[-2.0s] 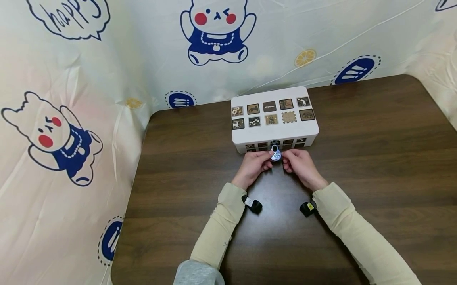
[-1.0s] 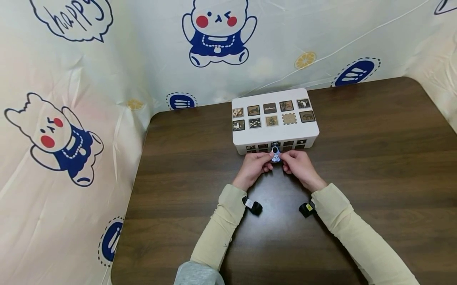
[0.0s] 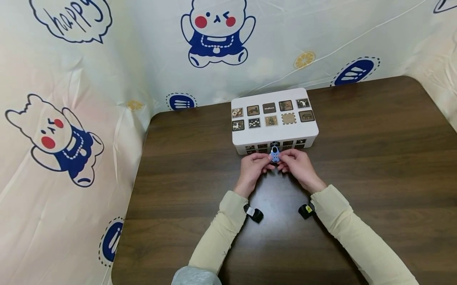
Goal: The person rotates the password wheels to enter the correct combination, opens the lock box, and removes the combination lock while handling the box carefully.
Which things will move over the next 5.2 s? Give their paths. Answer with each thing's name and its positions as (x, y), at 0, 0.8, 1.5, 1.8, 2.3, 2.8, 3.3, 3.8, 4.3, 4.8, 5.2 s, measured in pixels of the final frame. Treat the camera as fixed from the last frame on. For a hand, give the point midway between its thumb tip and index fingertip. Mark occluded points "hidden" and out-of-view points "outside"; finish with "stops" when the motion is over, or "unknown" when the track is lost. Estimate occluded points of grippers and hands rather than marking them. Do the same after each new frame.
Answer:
small blue combination padlock: (275, 157) (274, 155) (275, 156) (274, 155) (273, 154) (274, 152) (276, 150) (280, 154) (299, 159) (328, 159) (341, 160)
left hand: (265, 156) (266, 156) (265, 156) (265, 155) (263, 153) (263, 151) (264, 147) (270, 154) (291, 160) (318, 163) (330, 166)
right hand: (273, 155) (271, 153) (270, 153) (270, 153) (269, 153) (269, 153) (271, 152) (277, 153) (297, 155) (325, 157) (336, 160)

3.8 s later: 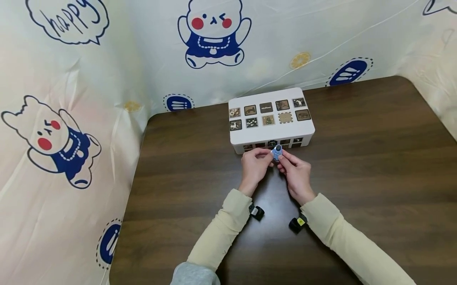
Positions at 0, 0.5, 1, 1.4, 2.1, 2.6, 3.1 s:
small blue combination padlock: (277, 153) (296, 158) (324, 157) (337, 158) (344, 161) (349, 159) hidden
left hand: (267, 153) (288, 159) (315, 161) (326, 164) (333, 167) (338, 166) unknown
right hand: (274, 152) (294, 154) (321, 156) (332, 158) (339, 160) (345, 159) unknown

